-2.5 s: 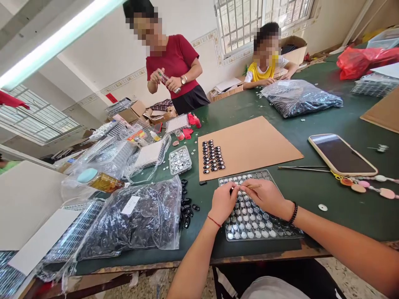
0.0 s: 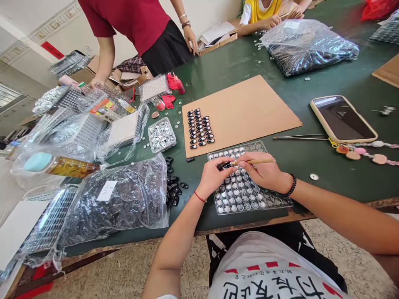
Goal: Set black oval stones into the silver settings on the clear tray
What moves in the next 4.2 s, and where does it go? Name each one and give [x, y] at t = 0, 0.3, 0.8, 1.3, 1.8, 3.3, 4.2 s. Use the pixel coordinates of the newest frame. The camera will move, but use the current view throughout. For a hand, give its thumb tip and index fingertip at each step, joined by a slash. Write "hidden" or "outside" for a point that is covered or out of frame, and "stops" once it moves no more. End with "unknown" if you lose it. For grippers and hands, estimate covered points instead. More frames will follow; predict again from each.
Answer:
thin wooden picker stick: [254, 162] [253, 163] [250, 162] [254, 165] [248, 170] [239, 150] [220, 108]
black oval hair clip: [224, 165] [226, 165] [224, 167] [225, 166] [225, 167] [231, 157] [215, 119]
left hand: [236, 168]/[235, 161] [237, 168]/[235, 162] [234, 166]/[235, 164] [237, 168]/[235, 160] [234, 167]/[236, 163] [232, 164]/[228, 159] [207, 155]/[212, 153]
right hand: [241, 164]/[236, 166] [240, 165]/[237, 166] [237, 166]/[234, 168] [240, 165]/[238, 167] [237, 168]/[236, 170] [238, 157]/[235, 157] [217, 119]/[217, 118]

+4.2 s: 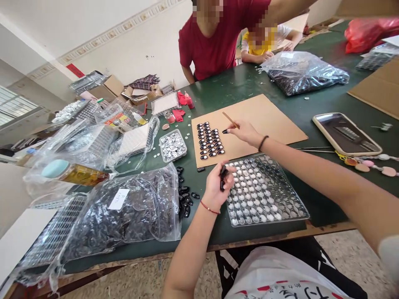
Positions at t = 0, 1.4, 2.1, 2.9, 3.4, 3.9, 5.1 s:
thin wooden picker stick: [231, 121] [289, 171] [267, 146] [266, 163] [274, 155] [279, 150] [265, 169]
black oval hair clip: hidden [235, 165] [229, 163] [228, 168] [236, 170] hidden [239, 172]
left hand: [222, 164]/[227, 162] [238, 167]/[238, 165] [232, 165]/[235, 166] [235, 165]/[236, 169] [246, 167]/[246, 164] [180, 147]/[181, 148] [250, 174]/[247, 168]
right hand: [228, 131]/[228, 130] [279, 177]/[278, 183] [259, 154]/[255, 157] [254, 165]/[250, 167] [261, 157]/[254, 162] [274, 148]/[265, 155] [254, 171]/[250, 172]

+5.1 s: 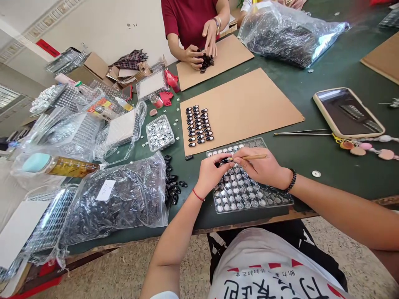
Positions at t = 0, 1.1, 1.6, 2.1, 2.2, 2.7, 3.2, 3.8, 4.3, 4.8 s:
thin wooden picker stick: [249, 158] [245, 134] [236, 144] [242, 139] [239, 141] [236, 146] [234, 151] [230, 157] [230, 160] [234, 152]
black oval hair clip: [223, 161] [220, 161] [224, 163] [234, 152] [232, 154] [230, 158] [228, 165] [226, 171] [225, 174] [228, 165]
left hand: [234, 163]/[233, 156] [231, 159]/[230, 154] [237, 163]/[235, 153] [180, 143]/[179, 143] [178, 144]/[179, 145] [186, 144]/[182, 143] [189, 145]/[185, 142] [182, 142]/[178, 138] [184, 144]/[180, 141] [149, 131]/[155, 129]
right hand: [237, 161]/[234, 162] [242, 141]/[249, 154] [234, 158]/[235, 153] [238, 151]/[238, 150] [238, 151]/[237, 151] [236, 156]/[234, 156] [235, 162]/[233, 162] [232, 167]/[230, 168] [231, 171]/[229, 172] [233, 164]/[231, 162]

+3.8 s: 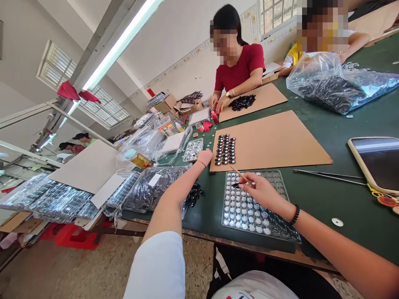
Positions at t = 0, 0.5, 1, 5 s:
large pale cardboard sheet: [87, 166] [87, 166] [87, 166] [116, 160]
left hand: [212, 158]/[210, 155] [212, 160]/[210, 157] [191, 146]/[195, 145] [115, 179]/[114, 178]

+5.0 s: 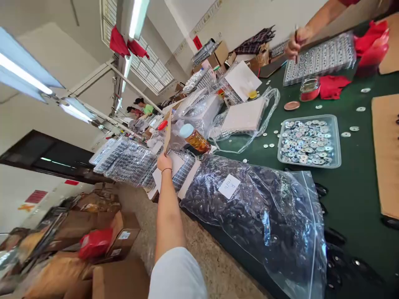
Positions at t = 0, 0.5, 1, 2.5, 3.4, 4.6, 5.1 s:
large pale cardboard sheet: [168, 133] [146, 133] [142, 225] stops

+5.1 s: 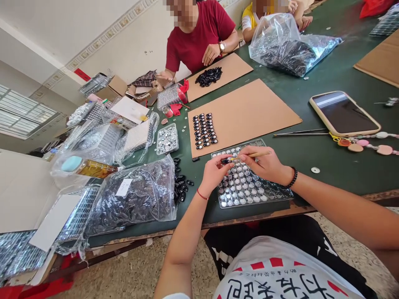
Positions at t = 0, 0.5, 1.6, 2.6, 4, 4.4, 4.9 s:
thin wooden picker stick: [252, 155] [248, 157] [233, 150] [206, 108] [252, 131] [242, 151] [241, 153]
black oval hair clip: [226, 160] [227, 161] [234, 156] hidden hidden hidden hidden
black oval hair clip: hidden hidden hidden [197, 159] [215, 150] [230, 160] [220, 158]
left hand: [234, 165]/[233, 158] [234, 165]/[234, 158] [227, 158]/[228, 152] [200, 158]/[198, 155] [224, 147]/[224, 153] [234, 158]/[236, 153] [228, 154]/[230, 159]
right hand: [242, 158]/[238, 160] [240, 160]/[238, 162] [230, 161]/[227, 161] [207, 113]/[208, 114] [246, 134]/[246, 139] [240, 152]/[236, 153] [236, 156]/[233, 155]

